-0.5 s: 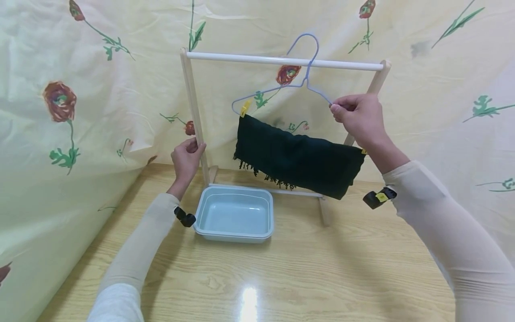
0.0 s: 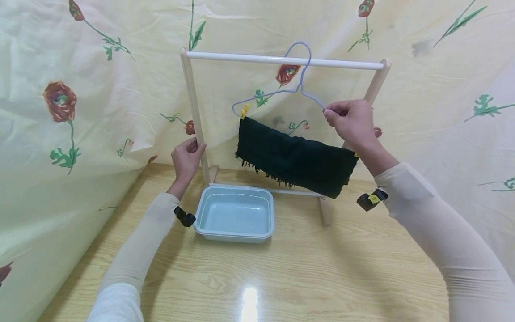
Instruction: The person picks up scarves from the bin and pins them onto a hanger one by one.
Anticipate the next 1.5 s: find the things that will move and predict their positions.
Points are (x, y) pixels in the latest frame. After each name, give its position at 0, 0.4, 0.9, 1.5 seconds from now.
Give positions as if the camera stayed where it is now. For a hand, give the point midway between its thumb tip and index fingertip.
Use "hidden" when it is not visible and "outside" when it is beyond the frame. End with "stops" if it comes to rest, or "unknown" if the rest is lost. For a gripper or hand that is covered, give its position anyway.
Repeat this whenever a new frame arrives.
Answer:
blue wire hanger with black scarf pinned on: (295, 152) (290, 155) (286, 159) (284, 161)
right hand: (333, 110) (327, 117) (322, 125) (319, 127)

